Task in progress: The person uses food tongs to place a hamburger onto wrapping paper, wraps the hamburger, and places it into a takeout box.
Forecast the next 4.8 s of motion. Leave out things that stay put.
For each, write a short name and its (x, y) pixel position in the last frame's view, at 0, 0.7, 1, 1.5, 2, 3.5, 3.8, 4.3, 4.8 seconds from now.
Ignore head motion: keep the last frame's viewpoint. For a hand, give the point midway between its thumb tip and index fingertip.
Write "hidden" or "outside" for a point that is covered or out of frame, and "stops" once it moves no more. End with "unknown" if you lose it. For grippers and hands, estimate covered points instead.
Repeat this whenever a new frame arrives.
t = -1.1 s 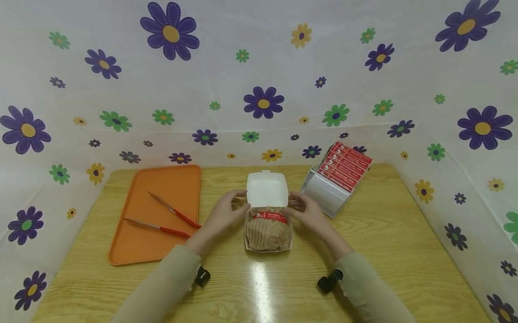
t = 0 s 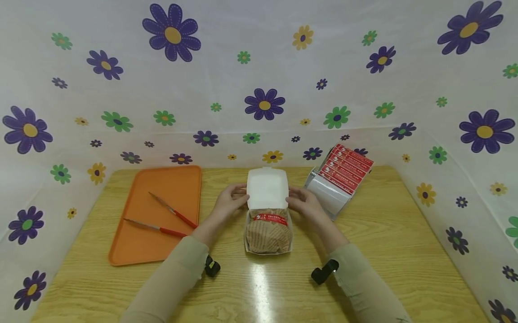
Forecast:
white and red clamshell takeout box: (268, 212) (268, 213) (268, 218) (269, 227) (269, 231) stops
left hand: (249, 190) (247, 188) (249, 192) (251, 205) (253, 224) (254, 239) (259, 240) (260, 236) (258, 225)
right hand: (288, 192) (289, 192) (290, 198) (292, 208) (289, 229) (286, 240) (286, 239) (284, 236) (285, 227)

